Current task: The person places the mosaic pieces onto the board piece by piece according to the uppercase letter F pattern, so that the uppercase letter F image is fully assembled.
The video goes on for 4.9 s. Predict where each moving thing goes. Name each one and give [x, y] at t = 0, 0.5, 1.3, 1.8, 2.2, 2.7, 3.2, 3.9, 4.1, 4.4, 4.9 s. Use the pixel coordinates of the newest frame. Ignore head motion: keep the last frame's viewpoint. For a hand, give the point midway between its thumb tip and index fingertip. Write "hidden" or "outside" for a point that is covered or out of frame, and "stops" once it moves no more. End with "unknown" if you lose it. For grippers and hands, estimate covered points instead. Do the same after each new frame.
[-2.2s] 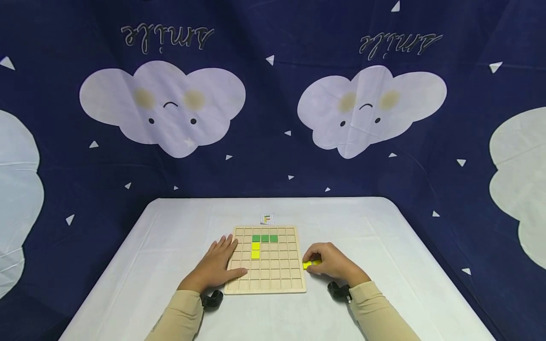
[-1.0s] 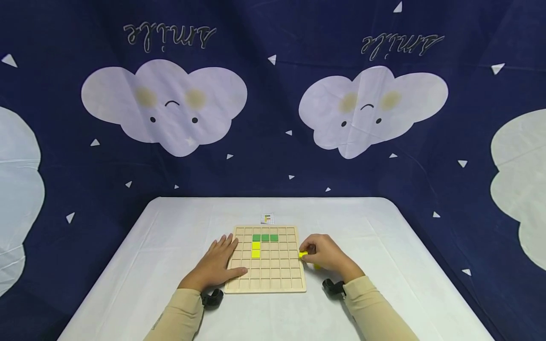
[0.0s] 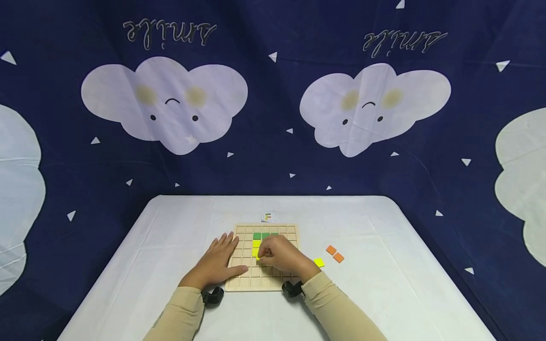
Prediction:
yellow square tile: [319, 262] [319, 262] [319, 262] [319, 262] [319, 264] [318, 263] [316, 262] [302, 258] [294, 258] [282, 259] [262, 268]
right hand: [260, 261] [255, 266] [270, 252] [311, 254] [319, 265] [323, 267] [321, 265] [305, 260] [297, 261] [285, 263] [265, 270]

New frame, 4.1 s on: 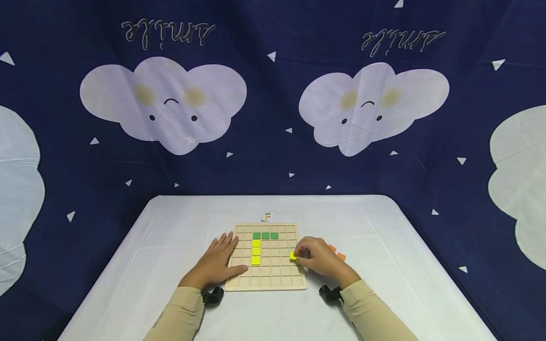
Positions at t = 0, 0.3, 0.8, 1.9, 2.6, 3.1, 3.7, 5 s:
yellow square tile: [293, 257] [281, 258] [261, 267] [254, 270] stops
right hand: [297, 260] [285, 262] [265, 269] [258, 275] [271, 264] [315, 248] [330, 252] [325, 252]

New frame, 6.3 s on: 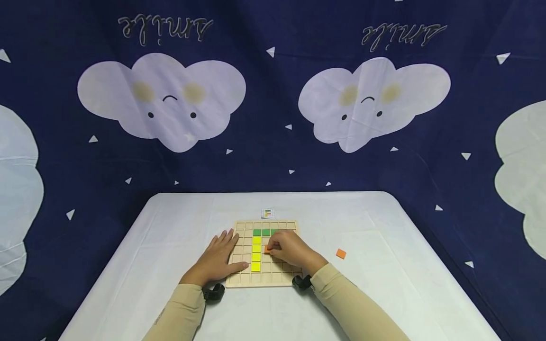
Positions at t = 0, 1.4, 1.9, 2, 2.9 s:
orange square tile: [340, 254] hidden [341, 254] [340, 255] [296, 247]
right hand: [269, 253] [312, 246] [339, 256] [339, 256] [296, 249]

